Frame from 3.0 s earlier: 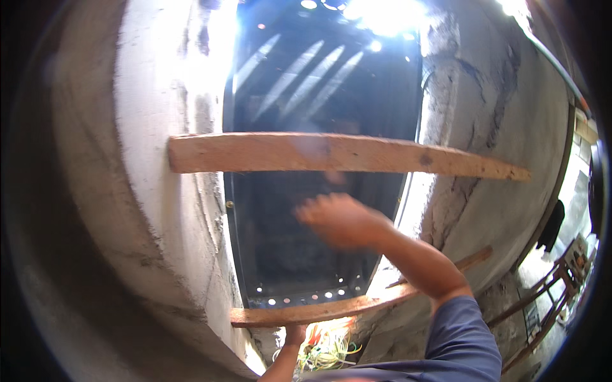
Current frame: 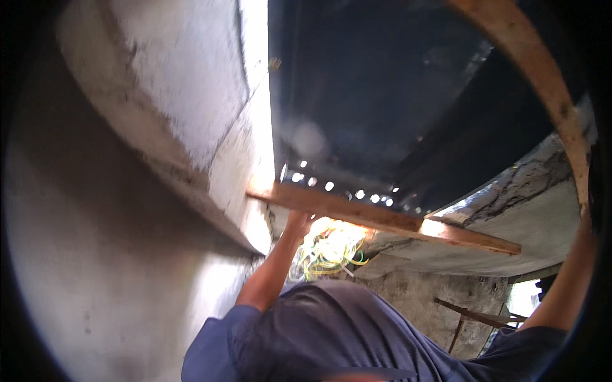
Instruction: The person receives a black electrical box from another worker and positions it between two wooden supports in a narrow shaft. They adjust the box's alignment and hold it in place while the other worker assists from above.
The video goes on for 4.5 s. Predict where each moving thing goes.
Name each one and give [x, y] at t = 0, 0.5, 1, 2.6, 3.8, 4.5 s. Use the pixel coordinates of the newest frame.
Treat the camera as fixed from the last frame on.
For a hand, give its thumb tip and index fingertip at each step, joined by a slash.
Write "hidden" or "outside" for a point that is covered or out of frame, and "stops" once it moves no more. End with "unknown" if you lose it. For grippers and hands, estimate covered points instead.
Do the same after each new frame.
black metal electrical box: [411, 62] [419, 38] [437, 38] [403, 65] [391, 53] [400, 48]
left hand: [310, 198]/[313, 196] [313, 231]/[318, 229] unknown

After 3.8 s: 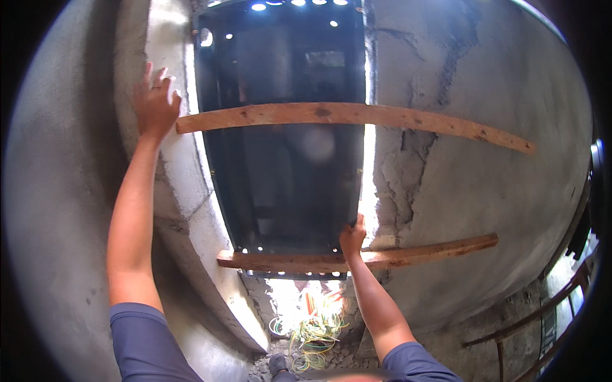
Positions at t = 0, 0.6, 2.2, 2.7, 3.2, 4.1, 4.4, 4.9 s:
black metal electrical box: [285, 153] [292, 148] [296, 152] [297, 152] [301, 153] [291, 148] [290, 155] [291, 144]
right hand: [350, 226]/[352, 215] [353, 224]/[354, 213] [363, 218]/[367, 208] [363, 218]/[370, 207] [362, 220]/[370, 207] [358, 220]/[361, 212] [354, 226]/[359, 212] [351, 232]/[351, 232]

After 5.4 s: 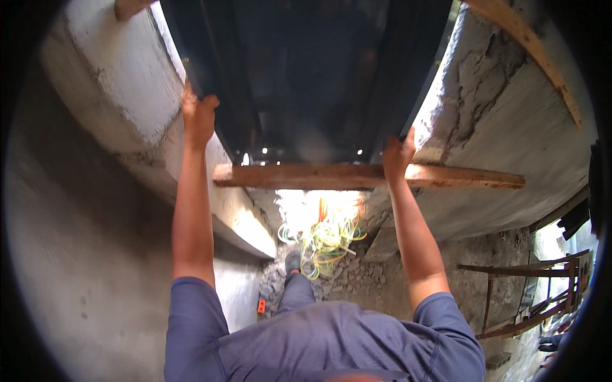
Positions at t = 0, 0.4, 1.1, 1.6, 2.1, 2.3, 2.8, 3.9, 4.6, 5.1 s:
black metal electrical box: [311, 29] [308, 44] [313, 53] [271, 37] [257, 14] [288, 24] [312, 19] [324, 15] [282, 29] [292, 46]
left hand: [214, 98]/[211, 69] [219, 96]/[204, 61] [212, 93]/[205, 68] [198, 96]/[197, 81] [191, 93]/[195, 93] [205, 97]/[205, 78] [219, 94]/[214, 69] [232, 91]/[221, 58] [199, 97]/[199, 80] [196, 96]/[196, 85]
right hand: [393, 135]/[397, 124] [389, 146]/[413, 130] [399, 160]/[406, 150] [380, 288]/[381, 283] [377, 282]/[378, 276] [375, 263]/[375, 257] [379, 279]/[380, 272] [377, 320]/[379, 316] [394, 272]/[392, 268] [359, 205]/[356, 200]

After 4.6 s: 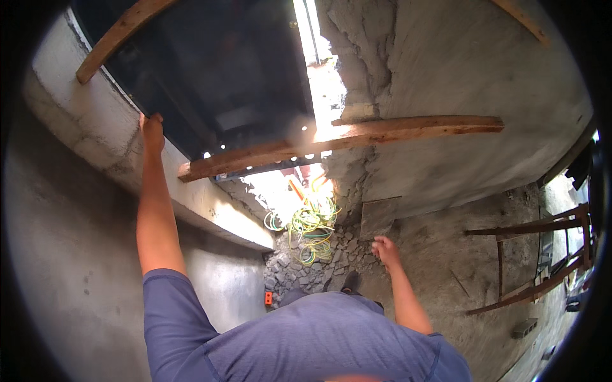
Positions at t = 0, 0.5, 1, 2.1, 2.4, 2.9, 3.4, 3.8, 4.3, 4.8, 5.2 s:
black metal electrical box: [210, 43] [222, 54] [246, 53] [228, 58] [236, 54] [234, 26] [235, 18] [228, 25] [222, 22] stops
left hand: [159, 116]/[157, 103] [156, 116]/[155, 107] [167, 115]/[163, 102] [164, 113]/[161, 105] [166, 111]/[161, 98] [169, 111]/[157, 101] [162, 95]/[152, 77] [153, 103]/[140, 88] [153, 109]/[139, 95] [149, 105]/[135, 92] [146, 97]/[131, 86]
right hand: [375, 244]/[374, 240] [321, 179]/[320, 176] [315, 163]/[310, 161] [314, 156]/[309, 149] [322, 155]/[318, 150] [318, 156]/[315, 147] [323, 152]/[317, 146] [309, 162]/[305, 157] [310, 161]/[306, 157] [312, 159]/[308, 154] [306, 156]/[306, 151]

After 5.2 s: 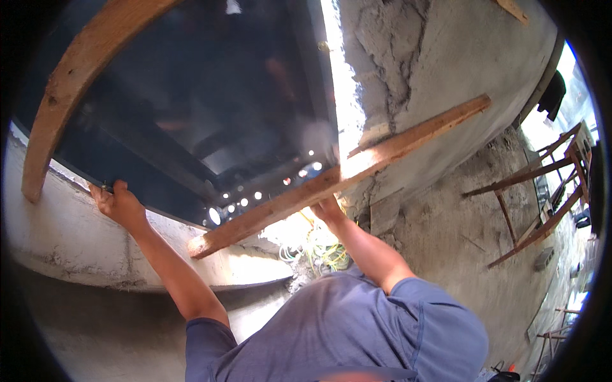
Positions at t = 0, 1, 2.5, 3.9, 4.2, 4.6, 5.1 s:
black metal electrical box: [186, 62] [169, 53] [159, 31] [179, 103] [179, 107] [186, 104] [189, 93]
left hand: [120, 181]/[96, 170] [129, 165]/[104, 160] [86, 158]/[72, 145] [74, 156]/[46, 147] [74, 156]/[44, 148] [78, 149]/[58, 146] [79, 160]/[61, 160]
right hand: [315, 185]/[311, 179] [318, 90]/[339, 62] [325, 102]/[327, 76] [342, 99]/[349, 70] [343, 97]/[349, 69] [334, 102]/[343, 68] [334, 98]/[344, 68]

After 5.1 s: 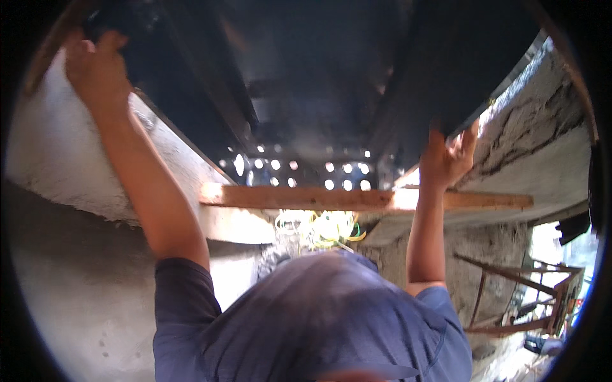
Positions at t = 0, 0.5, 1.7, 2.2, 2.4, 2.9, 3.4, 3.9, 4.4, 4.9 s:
black metal electrical box: [316, 29] outside outside outside outside [291, 24] [308, 41] outside outside outside
left hand: [117, 39]/[94, 33] [137, 27]/[128, 10] [156, 83]/[126, 59] [170, 74]/[142, 34] [172, 75]/[150, 34] [151, 68]/[127, 32] [155, 59]/[130, 25] [161, 65]/[138, 25] [166, 65]/[139, 24] [165, 79]/[126, 45]
right hand: [438, 129]/[465, 111] [425, 127]/[447, 103] [423, 134]/[447, 108] [430, 133]/[459, 124] [411, 149]/[428, 138] [402, 160]/[402, 152] [409, 155]/[412, 139] [446, 187]/[473, 170] unknown

